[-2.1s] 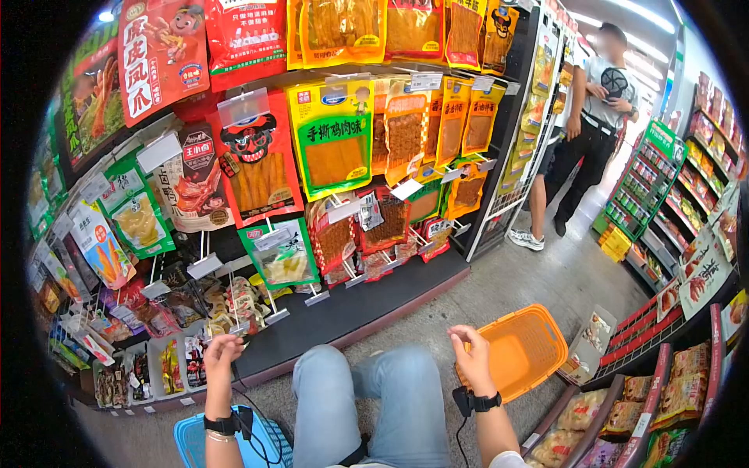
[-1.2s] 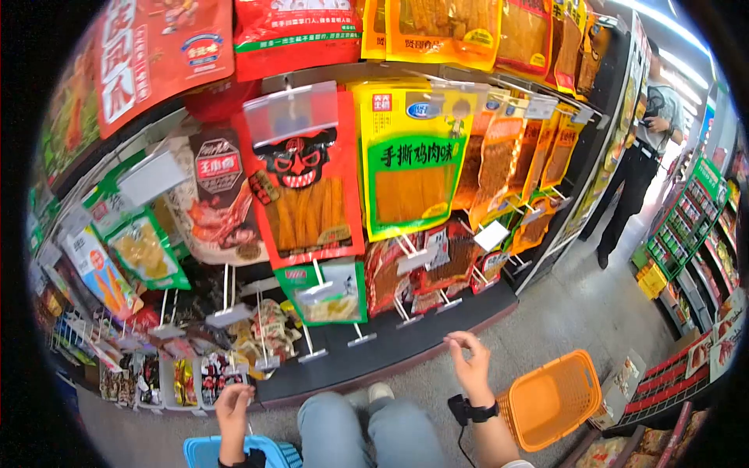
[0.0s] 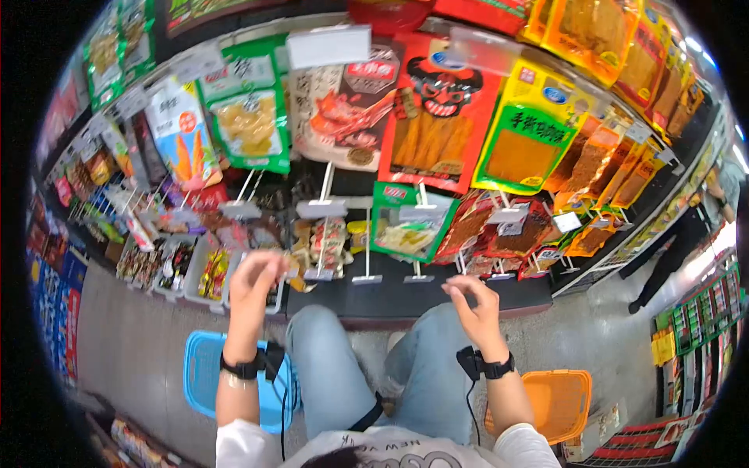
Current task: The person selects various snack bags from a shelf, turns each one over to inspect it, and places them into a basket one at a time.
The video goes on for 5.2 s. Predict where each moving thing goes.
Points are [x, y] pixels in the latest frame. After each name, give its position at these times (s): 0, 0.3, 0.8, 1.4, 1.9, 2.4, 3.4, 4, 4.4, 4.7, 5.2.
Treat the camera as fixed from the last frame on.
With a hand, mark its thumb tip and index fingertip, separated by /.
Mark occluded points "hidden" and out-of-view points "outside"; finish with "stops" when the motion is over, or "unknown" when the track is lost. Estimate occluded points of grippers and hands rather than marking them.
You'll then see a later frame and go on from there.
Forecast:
red demon-face snack bag: [439, 117] [439, 117] [439, 117] [439, 117] [439, 117] [439, 117] [439, 117] [438, 114] [440, 118] [449, 124] [457, 158]
left hand: [275, 264]/[280, 263] [260, 224]/[270, 213] [295, 245]/[301, 236] [272, 259]/[277, 251] [308, 290]/[315, 283] [230, 285]/[235, 274] [360, 247]/[366, 236] [398, 167]/[381, 146] [399, 160]/[387, 148] [404, 158]/[397, 155] [403, 206]/[402, 198]
right hand: [454, 289]/[452, 283] [356, 352]/[349, 341] [312, 405]/[329, 406] [320, 397]/[338, 403] [303, 395]/[319, 400] [328, 366]/[344, 372] [440, 254]/[441, 242] [465, 157]/[482, 143] [467, 147]/[472, 135] [480, 152]/[482, 139] [498, 194]/[497, 174]

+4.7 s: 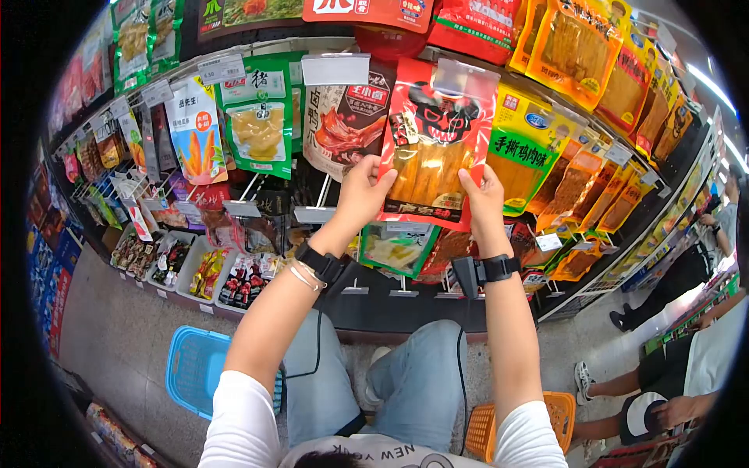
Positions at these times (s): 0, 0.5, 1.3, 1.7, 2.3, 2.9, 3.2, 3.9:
orange plastic basket: [548, 426] [548, 426] [548, 426] [538, 422] [493, 412] [474, 405] stops
red demon-face snack bag: [437, 145] [439, 175] [493, 337] [486, 326] [476, 327] [495, 343] [515, 361] [465, 393]
left hand: [394, 173]/[388, 170] [387, 210]/[387, 203] [462, 361]/[464, 345] [461, 347]/[460, 335] [454, 349]/[452, 339] [468, 358]/[469, 349] [470, 367]/[474, 360] [444, 332]/[446, 329]
right hand: [463, 170]/[465, 160] [473, 205]/[474, 188] [501, 370]/[506, 356] [489, 413]/[499, 412] [437, 401]/[441, 394] [507, 364]/[502, 354] [511, 377]/[518, 367] [465, 400]/[464, 403]

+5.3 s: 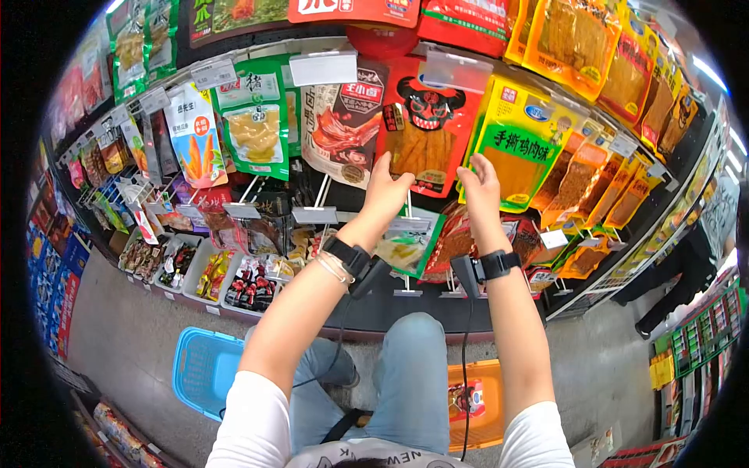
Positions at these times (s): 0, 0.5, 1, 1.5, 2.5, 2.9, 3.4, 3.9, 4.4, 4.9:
red demon-face snack bag: [426, 126] [424, 129] [436, 142] [430, 165] [463, 291] [526, 377] [468, 400] stops
left hand: [407, 173]/[387, 153] [407, 177]/[378, 154] [406, 194]/[378, 157] [382, 225]/[371, 187] [419, 333]/[426, 313] [460, 343]/[465, 335] [480, 340]/[481, 337] [459, 304]/[460, 299] [367, 253]/[368, 240] [319, 146]/[304, 131]
right hand: [460, 169]/[474, 156] [443, 160]/[450, 155] [467, 165]/[467, 161] [476, 192]/[474, 184] [479, 327]/[489, 298] [519, 396]/[529, 388] [466, 408]/[466, 410] [499, 372]/[498, 372] [447, 262]/[445, 251] [365, 151]/[387, 131]

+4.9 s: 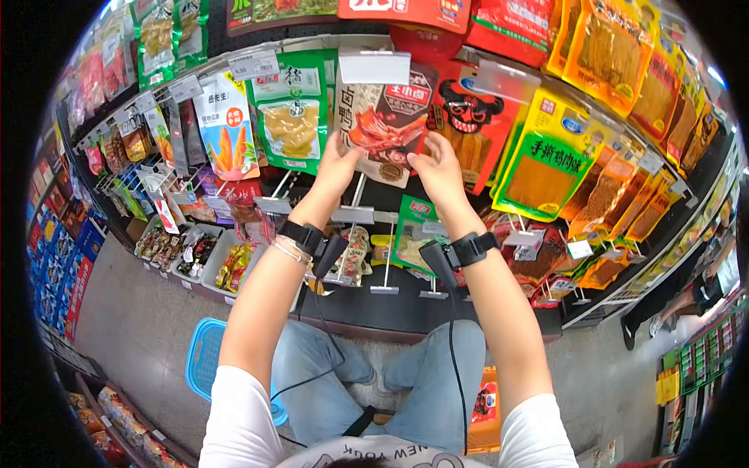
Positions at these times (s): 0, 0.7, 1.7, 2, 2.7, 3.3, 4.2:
beige and brown duck feet snack bag: [382, 126] [385, 123] [372, 154] [372, 193] [428, 303] [552, 387] [485, 402]
left hand: [361, 145]/[345, 129] [364, 141]/[345, 123] [308, 186]/[316, 183] [314, 222]/[324, 216] [398, 341]/[405, 325] [493, 340]/[495, 338] [472, 306]/[475, 304]
right hand: [409, 154]/[429, 134] [395, 127]/[396, 124] [416, 141]/[406, 143] [418, 181]/[407, 181] [450, 317]/[453, 304] [556, 396]/[561, 392] [518, 374]/[517, 372]

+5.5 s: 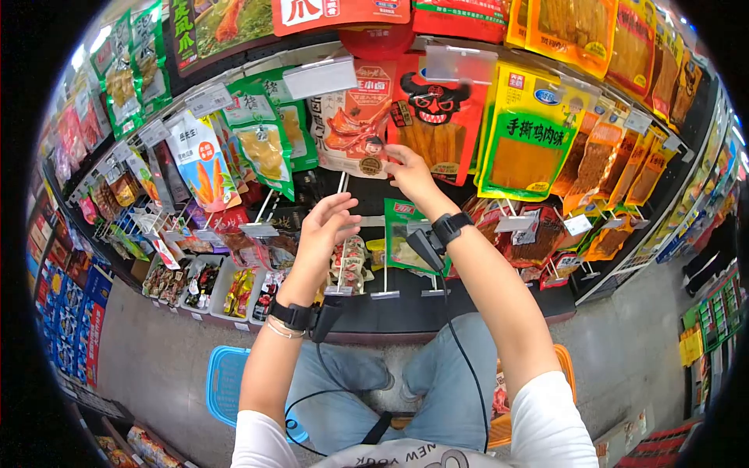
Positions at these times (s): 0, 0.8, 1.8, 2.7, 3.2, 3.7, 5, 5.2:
yellow and green snack bag: [531, 136] [535, 137] [545, 226] [524, 394] [489, 393] [512, 384] stops
yellow and green snack bag: hidden hidden [507, 147] [507, 147] [507, 147] [507, 147] [533, 145] [548, 157]
left hand: [345, 209]/[348, 196] [499, 172]/[481, 148] [499, 223]/[499, 229] [535, 348]/[535, 346] [532, 336]/[533, 334] [531, 285]/[533, 281] [501, 178]/[492, 174] [513, 188]/[507, 180]
right hand: [387, 163]/[385, 150] [551, 166]/[569, 155] [575, 232]/[574, 229] [529, 397]/[531, 396] [495, 400]/[493, 403] [572, 319]/[574, 314] [555, 172]/[560, 171] [570, 184]/[574, 183]

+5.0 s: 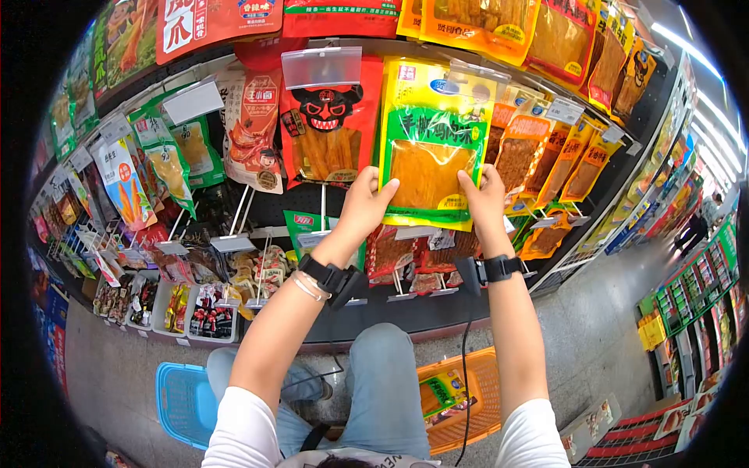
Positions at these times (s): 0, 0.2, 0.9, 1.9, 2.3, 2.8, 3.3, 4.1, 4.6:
yellow and green snack bag: [433, 145] [442, 157] [471, 304] [435, 395] [447, 391] stops
yellow and green snack bag: hidden hidden [417, 137] [417, 137] [417, 137] [417, 137] [423, 121] [445, 156] [448, 256]
left hand: [396, 183]/[388, 180] [400, 195]/[395, 186] [435, 341]/[429, 311] [456, 347]/[454, 336] [445, 309]/[448, 301] [408, 215]/[411, 209] [409, 166]/[383, 145] [423, 200]/[405, 172] [425, 291]/[412, 257]
right hand: [461, 173]/[468, 171] [475, 186]/[480, 184] [476, 335]/[483, 317] [440, 407]/[438, 408] [479, 366]/[480, 365] [464, 249]/[469, 239] [436, 159]/[460, 146] [466, 187]/[474, 179] [467, 286]/[470, 263]

